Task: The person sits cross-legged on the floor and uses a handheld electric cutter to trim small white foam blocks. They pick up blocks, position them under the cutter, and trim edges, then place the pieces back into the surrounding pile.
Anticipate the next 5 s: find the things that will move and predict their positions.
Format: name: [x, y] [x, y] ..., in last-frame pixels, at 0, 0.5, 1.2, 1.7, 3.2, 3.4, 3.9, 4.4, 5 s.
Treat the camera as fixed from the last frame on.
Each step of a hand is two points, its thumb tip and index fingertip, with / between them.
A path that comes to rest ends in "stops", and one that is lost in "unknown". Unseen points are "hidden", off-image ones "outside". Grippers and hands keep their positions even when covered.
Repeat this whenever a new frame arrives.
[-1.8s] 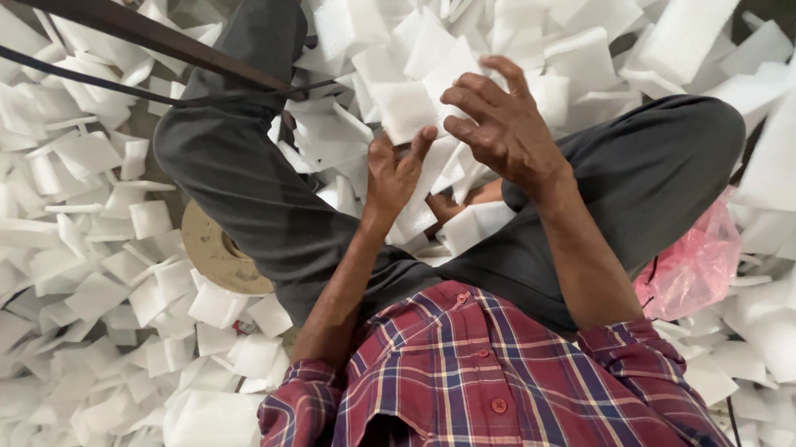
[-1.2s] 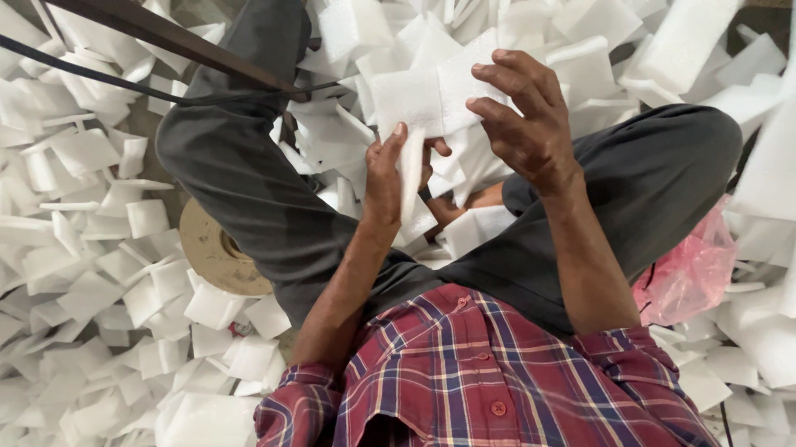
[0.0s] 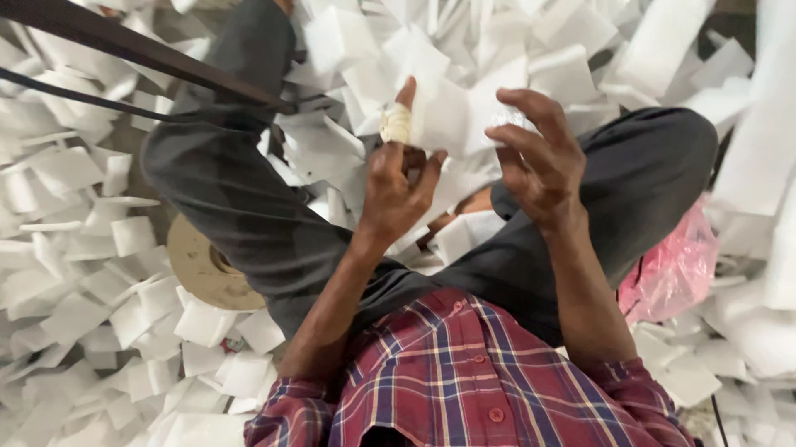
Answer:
white foam corner piece made of joined squares: [463, 118] [513, 155] [469, 201] [483, 206] [479, 196] [479, 196] [473, 188] [472, 129] [492, 9]
left hand: [440, 151]/[400, 81] [455, 199]/[424, 129] [416, 170]/[405, 154] [443, 215]/[447, 178] [446, 204]/[426, 160] [445, 204]/[434, 155] [416, 197]/[424, 144] [344, 146]/[420, 69] [345, 13]/outside
right hand: [502, 138]/[495, 127] [546, 186]/[541, 181] [468, 233]/[500, 176] [489, 218]/[520, 165] [480, 208]/[506, 165] [480, 206]/[504, 164] [477, 187]/[493, 150] [481, 125]/[499, 83] outside

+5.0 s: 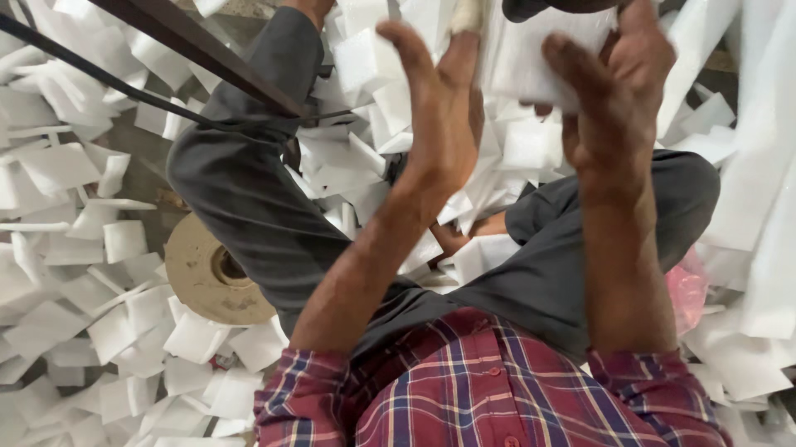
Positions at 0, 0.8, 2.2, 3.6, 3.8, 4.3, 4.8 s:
white foam corner piece made of joined squares: [535, 56] [491, 184] [514, 215] [534, 217] [538, 208] [534, 194] [540, 178]
left hand: [387, 45]/[476, 3] [423, 193]/[454, 133] [478, 223]/[487, 163] [494, 224]/[487, 168] [503, 215]/[495, 161] [501, 199]/[500, 144] [497, 184]/[499, 129]
right hand: [551, 42]/[565, 6] [486, 183]/[503, 150] [507, 212]/[520, 184] [535, 236]/[590, 179] [539, 213]/[569, 173] [538, 196]/[562, 160] [546, 171]/[560, 135]

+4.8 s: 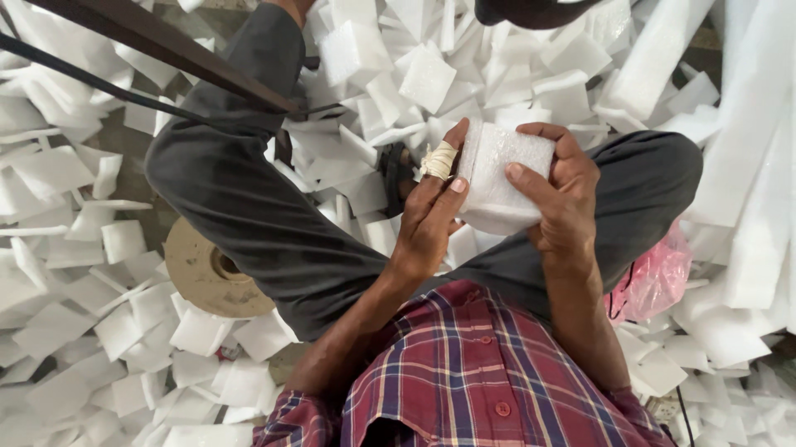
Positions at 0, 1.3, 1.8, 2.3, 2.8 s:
white foam corner piece made of joined squares: [504, 175] [492, 177] [485, 188] [493, 88] [502, 78]
left hand: [461, 183]/[462, 127] [481, 189]/[459, 138] [476, 205]/[453, 151] [446, 146]/[440, 119] [462, 135]/[452, 106]
right hand: [509, 168]/[522, 131] [493, 164]/[501, 136] [502, 179]/[493, 152] [499, 135]/[492, 132] [513, 124]/[508, 126]

